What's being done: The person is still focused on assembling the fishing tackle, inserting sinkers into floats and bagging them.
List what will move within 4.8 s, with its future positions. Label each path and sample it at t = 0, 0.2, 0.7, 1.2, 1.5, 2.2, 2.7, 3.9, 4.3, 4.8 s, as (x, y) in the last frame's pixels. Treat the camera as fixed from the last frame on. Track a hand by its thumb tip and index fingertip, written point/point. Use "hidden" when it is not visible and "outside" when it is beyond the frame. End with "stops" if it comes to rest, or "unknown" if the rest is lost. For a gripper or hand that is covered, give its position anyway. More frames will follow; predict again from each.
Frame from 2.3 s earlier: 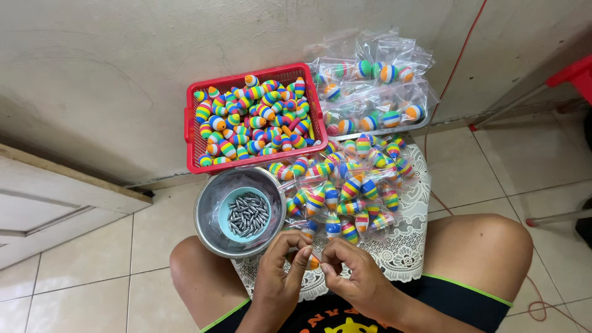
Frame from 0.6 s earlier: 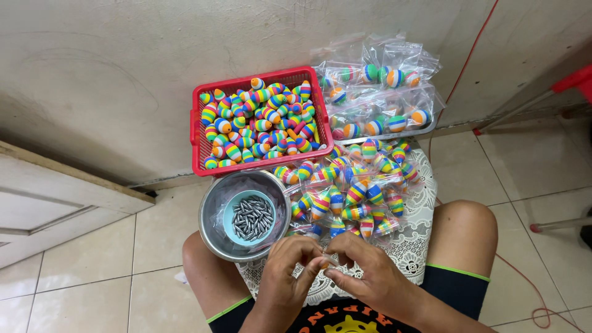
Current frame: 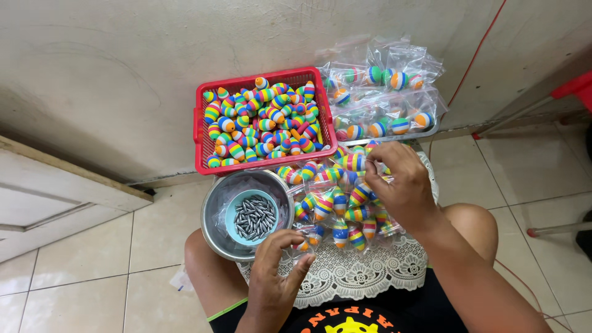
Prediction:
bagged rainbow float with orange tip: (353, 162) (342, 157) (331, 162) stops
small clear zip bag: hidden hidden hidden hidden hidden hidden hidden (268, 188) (249, 188) (328, 229)
left hand: (311, 256)/(303, 241) (309, 256)/(300, 240) (311, 255)/(299, 237) (309, 253)/(297, 234) (294, 246)/(282, 229) (281, 223)/(277, 212) (278, 217)/(279, 210) (263, 190)/(264, 189) (241, 189)/(238, 190) (327, 238)/(321, 221)
right hand: (371, 164)/(370, 165) (352, 155)/(352, 153) (356, 160)/(347, 158) (405, 174)/(399, 168) (378, 239)/(374, 231) (354, 288)/(351, 278) (356, 287)/(354, 278) (355, 287)/(352, 279) (355, 284)/(350, 277) (347, 228)/(350, 227)

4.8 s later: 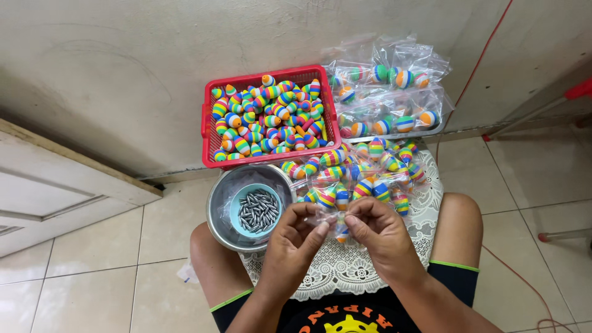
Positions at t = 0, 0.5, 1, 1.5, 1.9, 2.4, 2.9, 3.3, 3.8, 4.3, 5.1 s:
small clear zip bag: (328, 220) (327, 227) (321, 227) (331, 229) (338, 239) (335, 236) (340, 240) (342, 247) (330, 246) (323, 227) (323, 223)
left hand: (327, 228)/(321, 212) (314, 216)/(313, 216) (303, 220)/(303, 220) (344, 250)/(329, 201) (357, 253)/(351, 231) (348, 249)/(341, 225) (352, 254)/(344, 223) (353, 255)/(354, 229) (343, 259)/(341, 250) (331, 235)/(331, 212) (332, 226)/(326, 208)
right hand: (347, 220)/(350, 220) (344, 229)/(346, 229) (342, 230)/(339, 226) (346, 227)/(347, 235) (356, 230)/(365, 251) (379, 247)/(377, 238) (348, 255)/(357, 235) (347, 256)/(345, 247) (338, 259)/(336, 251) (331, 247)/(324, 235) (331, 236)/(324, 217)

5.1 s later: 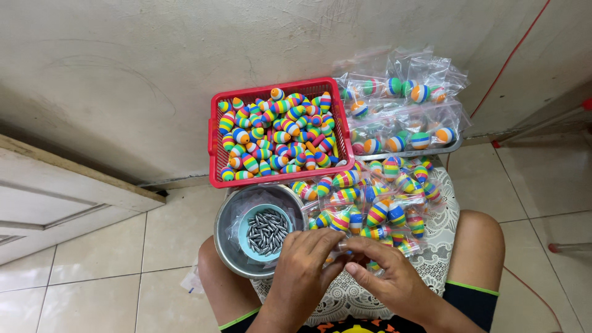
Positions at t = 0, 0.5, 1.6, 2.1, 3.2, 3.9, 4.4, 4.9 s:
small clear zip bag: (339, 253) (322, 249) (316, 241) (317, 226) (337, 241) (347, 256) (345, 250) (343, 258)
rainbow float with blue tip: hidden hidden hidden (350, 200) (349, 236) (341, 263) (334, 251) (334, 263)
left hand: (349, 257)/(342, 239) (341, 260)/(328, 231) (330, 252)/(314, 222) (337, 233)/(316, 201) (357, 250)/(346, 219) (363, 269)/(353, 229) (357, 262)/(343, 224) (352, 266)/(344, 230)
right hand: (348, 267)/(339, 245) (351, 193)/(344, 187) (277, 105)/(271, 93) (358, 211)/(361, 191) (360, 250)/(359, 231) (359, 263)/(352, 264) (363, 270)/(353, 262) (367, 266)/(361, 264)

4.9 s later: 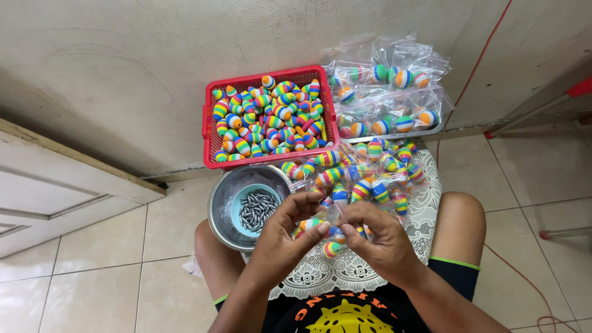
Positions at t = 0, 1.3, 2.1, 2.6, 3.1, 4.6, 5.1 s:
small clear zip bag: (321, 222) (285, 212) (297, 215) (315, 224) (318, 229) (313, 230) (318, 228)
rainbow float with blue tip: (313, 227) (282, 215) (295, 221) (306, 231) (312, 236) stops
left hand: (328, 227)/(323, 197) (278, 204)/(278, 203) (290, 204)/(293, 204) (321, 218)/(324, 216) (327, 222)/(328, 220) (314, 220)/(313, 222) (313, 219)/(311, 223)
right hand: (343, 228)/(338, 228) (334, 260)/(322, 248) (329, 254)/(328, 254) (329, 224)/(333, 228) (333, 225)/(333, 223) (332, 234)/(333, 239) (331, 239)/(341, 250)

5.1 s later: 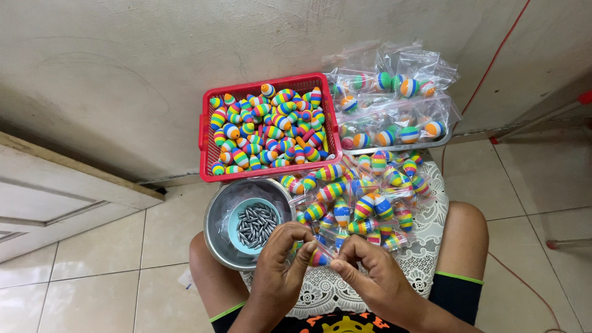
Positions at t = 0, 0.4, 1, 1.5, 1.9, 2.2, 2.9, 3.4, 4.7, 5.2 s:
small clear zip bag: (319, 252) (331, 271) (346, 222) (328, 220) stops
rainbow float with blue tip: (314, 255) (326, 241) (341, 222) (323, 221) stops
small clear zip bag: hidden hidden hidden hidden hidden hidden hidden (221, 224) (321, 223) (326, 233)
left hand: (314, 242)/(312, 245) (339, 275)/(335, 273) (311, 261)/(304, 245) (332, 261)/(323, 230) (335, 254)/(326, 218) (331, 243)/(326, 208) (326, 271)/(320, 241) (219, 229)/(220, 230) (296, 237)/(304, 229) (321, 235)/(324, 230)
right hand: (333, 262)/(343, 272) (335, 277)/(342, 283) (361, 227)/(362, 222) (338, 201)/(337, 189) (337, 234)/(337, 225) (332, 234)/(334, 220) (328, 270)/(328, 255) (334, 305)/(328, 294) (353, 254)/(349, 212) (341, 238)/(340, 240)

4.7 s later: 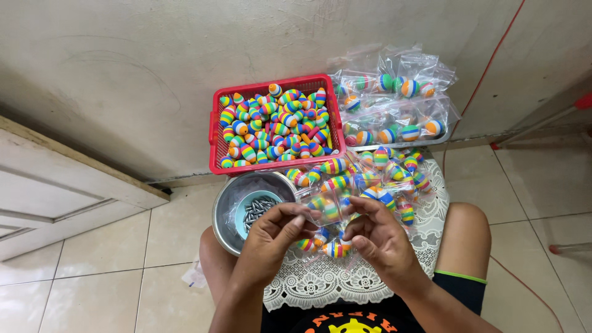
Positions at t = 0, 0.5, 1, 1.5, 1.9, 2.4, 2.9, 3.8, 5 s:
small clear zip bag: (326, 208) (330, 219) (333, 220) (341, 228) (348, 237) (348, 232) (343, 222) (349, 238) (306, 228)
left hand: (302, 221)/(309, 214) (325, 220)/(327, 217) (317, 226)/(325, 225) (343, 257)/(326, 202) (362, 250)/(354, 224) (356, 237)/(349, 213) (323, 220)/(323, 221) (354, 246)/(350, 221) (320, 236)/(311, 213)
right hand: (356, 237)/(352, 200) (344, 223)/(343, 225) (349, 218)/(351, 216) (346, 226)/(361, 242) (351, 230)/(371, 247) (352, 245)/(354, 226) (364, 231)/(354, 225) (342, 250)/(343, 231) (318, 244)/(317, 238)

